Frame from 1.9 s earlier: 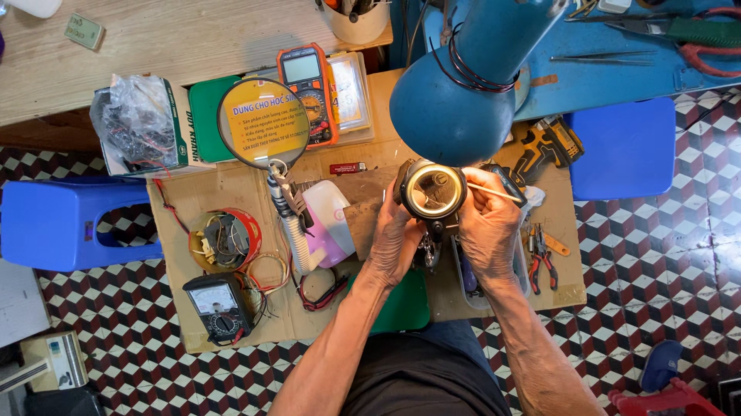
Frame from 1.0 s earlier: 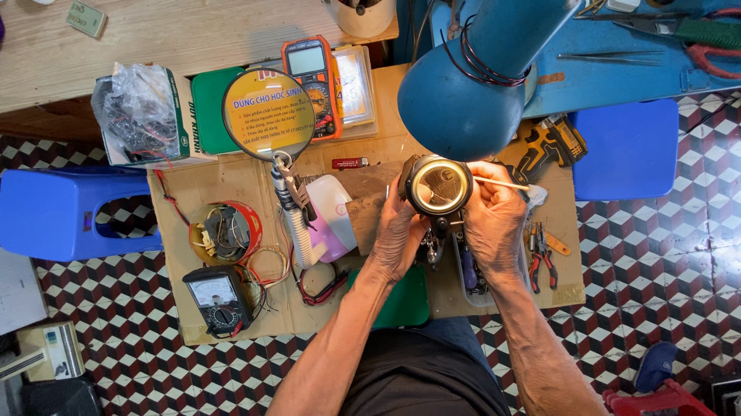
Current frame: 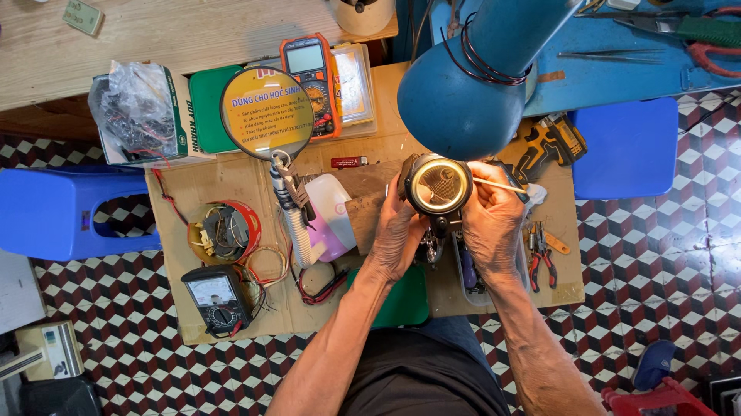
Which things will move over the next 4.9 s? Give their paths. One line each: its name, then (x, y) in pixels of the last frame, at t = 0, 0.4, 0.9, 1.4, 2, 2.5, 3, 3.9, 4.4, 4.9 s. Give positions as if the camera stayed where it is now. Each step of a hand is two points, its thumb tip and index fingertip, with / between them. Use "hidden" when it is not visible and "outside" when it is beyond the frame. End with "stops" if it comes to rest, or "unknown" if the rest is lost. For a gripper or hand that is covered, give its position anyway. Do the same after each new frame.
thin wooden stick: (499, 185) (493, 190) (488, 194) (480, 196) (495, 189) (496, 186) (496, 186) (491, 189) (499, 181) (498, 184)
right hand: (459, 178)/(461, 168) (449, 184)/(456, 168) (444, 188)/(452, 168) (444, 190)/(451, 172) (454, 181)/(459, 169) (459, 179)/(461, 170) (456, 181)/(460, 170) (447, 184)/(452, 168) (459, 174)/(459, 169) (457, 178)/(461, 171)

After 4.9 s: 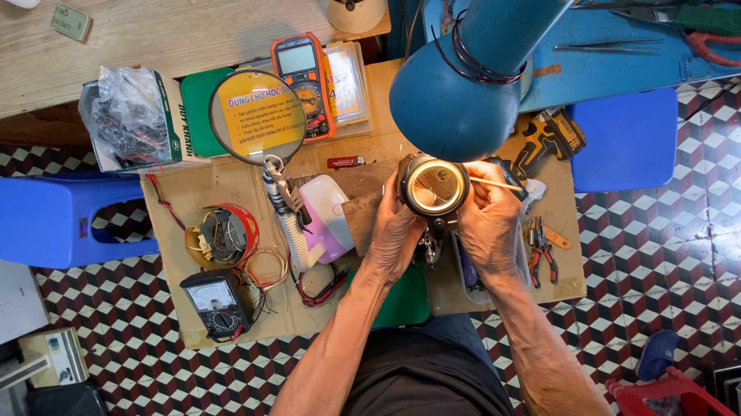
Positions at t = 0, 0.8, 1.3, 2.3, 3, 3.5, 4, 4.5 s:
copper-wound motor stator: (428, 183) (428, 181) (428, 182) (428, 183) (416, 183) (360, 190) (354, 198) (355, 200)
thin wooden stick: (496, 183) (493, 185) (489, 189) (480, 194) (516, 192) (541, 216) (493, 211) (447, 244)
left hand: (414, 202)/(409, 161) (415, 200)/(411, 161) (419, 199)/(412, 160) (422, 201)/(413, 161) (414, 201)/(408, 163) (358, 198)/(355, 170) (350, 207)/(347, 182) (345, 202)/(359, 187)
right hand: (454, 178)/(458, 170) (450, 179)/(455, 168) (447, 183)/(453, 167) (444, 189)/(450, 170) (480, 178)/(480, 172) (532, 208)/(513, 202) (476, 232)/(465, 223) (433, 253)/(423, 241)

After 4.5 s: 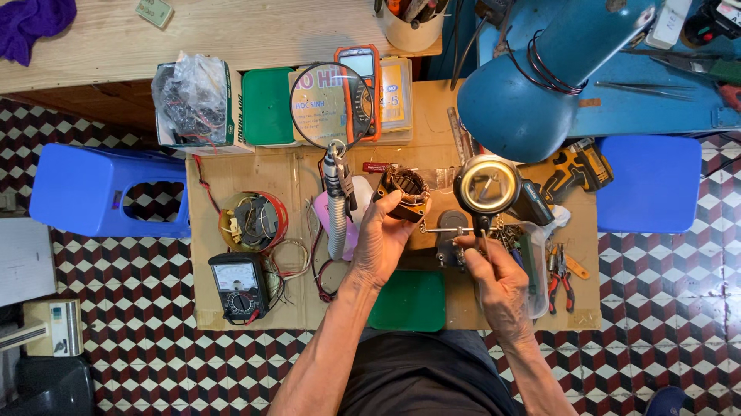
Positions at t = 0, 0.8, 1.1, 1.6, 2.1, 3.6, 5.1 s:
copper-wound motor stator: (403, 193) (420, 222) (438, 236) (446, 237) (424, 219) (424, 232) (458, 211)
thin wooden stick: (485, 245) (726, 255) (714, 174) (698, 54) (630, 223) hidden hidden
black helping-hands magnifier stand: (482, 214) outside outside (716, 44) (624, 79) stops
gooseneck magnifier with pink base: (336, 149) (336, 149) (336, 149) (336, 149) (336, 149) (356, 157) (430, 231)
left hand: (395, 193)/(406, 183) (411, 223)/(421, 210) (431, 241)/(437, 224) (440, 244)/(441, 221) (419, 220)/(421, 203) (408, 236)/(419, 215) (412, 232)/(422, 213)
right hand: (471, 252)/(460, 241) (709, 259)/(696, 257) (707, 128)/(693, 132) (690, 75)/(690, 78) (617, 202)/(582, 213) (350, 241)/(343, 233) (412, 260)/(397, 251)

